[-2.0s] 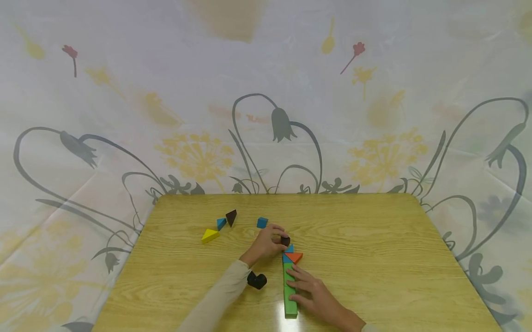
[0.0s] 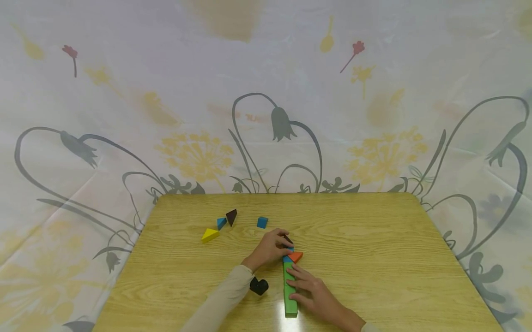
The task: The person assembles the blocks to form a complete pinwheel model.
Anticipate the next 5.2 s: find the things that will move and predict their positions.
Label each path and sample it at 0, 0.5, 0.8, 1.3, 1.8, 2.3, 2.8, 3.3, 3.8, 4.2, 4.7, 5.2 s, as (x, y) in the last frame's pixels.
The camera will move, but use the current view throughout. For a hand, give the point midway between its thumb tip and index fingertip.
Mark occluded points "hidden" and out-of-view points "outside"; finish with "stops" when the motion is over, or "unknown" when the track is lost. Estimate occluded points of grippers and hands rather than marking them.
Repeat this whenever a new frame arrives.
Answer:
small blue triangular block: (262, 222) (262, 222) (262, 222) (262, 222) (262, 222) (262, 221) (262, 223) (262, 226) (265, 228) (268, 230) (272, 238) (275, 242)
left hand: (295, 248) (294, 245) (290, 235) (280, 227) (272, 225) (268, 220) (269, 222) (267, 225) (267, 226) (268, 228) (273, 232) (276, 236)

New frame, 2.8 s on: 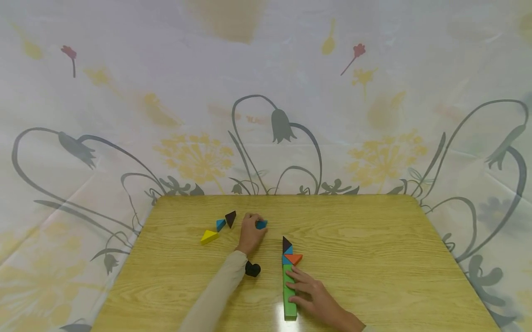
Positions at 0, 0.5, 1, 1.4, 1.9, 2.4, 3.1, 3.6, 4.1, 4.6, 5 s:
small blue triangular block: (261, 225) (261, 228) (264, 230) (267, 232) (271, 240) (275, 244) (278, 247) stops
left hand: (269, 223) (266, 227) (266, 228) (268, 230) (272, 234) (276, 238) (279, 240) (281, 244) (281, 243) (275, 238) (261, 231)

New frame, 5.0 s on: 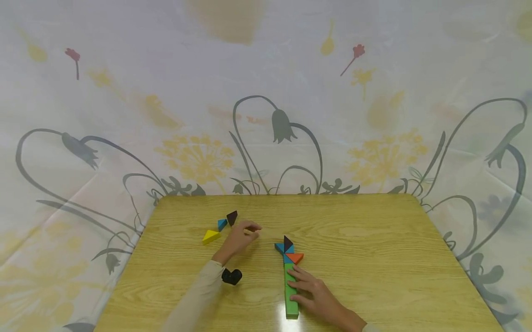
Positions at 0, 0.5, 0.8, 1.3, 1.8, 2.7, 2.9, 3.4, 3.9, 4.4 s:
dark brown triangular block: (232, 218) (232, 218) (232, 218) (231, 218) (231, 218) (237, 221) (238, 221) (239, 222) (248, 231) (257, 241)
left hand: (263, 231) (251, 225) (245, 220) (238, 218) (237, 218) (242, 219) (243, 220) (244, 221) (254, 229) (263, 239)

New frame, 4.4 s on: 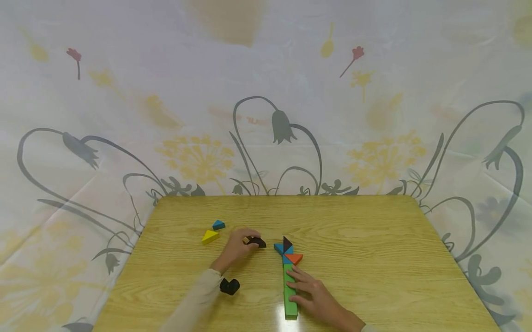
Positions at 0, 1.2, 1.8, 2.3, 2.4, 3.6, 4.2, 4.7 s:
dark brown triangular block: (257, 242) (267, 246) (269, 249) (272, 250) stops
left hand: (262, 239) (273, 245) (275, 248) (277, 249) (277, 249) (278, 246) (257, 231) (238, 227)

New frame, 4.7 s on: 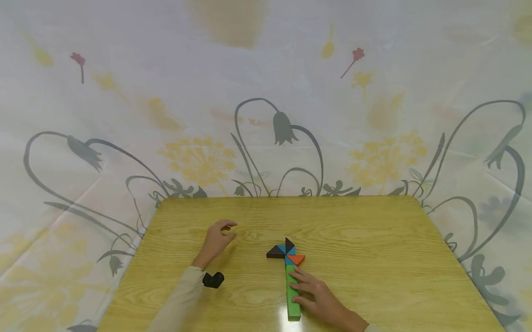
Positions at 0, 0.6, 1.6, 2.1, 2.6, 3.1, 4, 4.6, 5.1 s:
small blue triangular block: (221, 226) (221, 226) (228, 227) (236, 227) (244, 236) (251, 244) (264, 255) (270, 262) (272, 264)
left hand: (240, 228) (225, 220) (232, 227) (240, 228) (247, 236) (254, 244) (266, 255) (272, 262) (273, 264)

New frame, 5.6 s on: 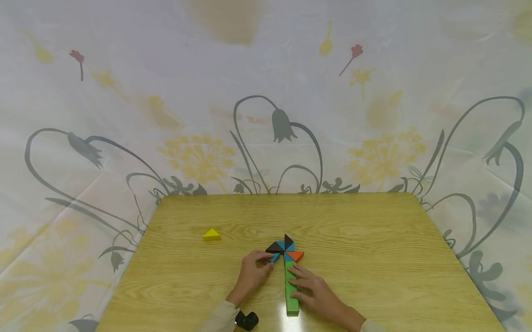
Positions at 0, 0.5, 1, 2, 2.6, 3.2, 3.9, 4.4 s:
left hand: (276, 259) (278, 258) (279, 258) (263, 244) (241, 230) (226, 226) (217, 229) (218, 234)

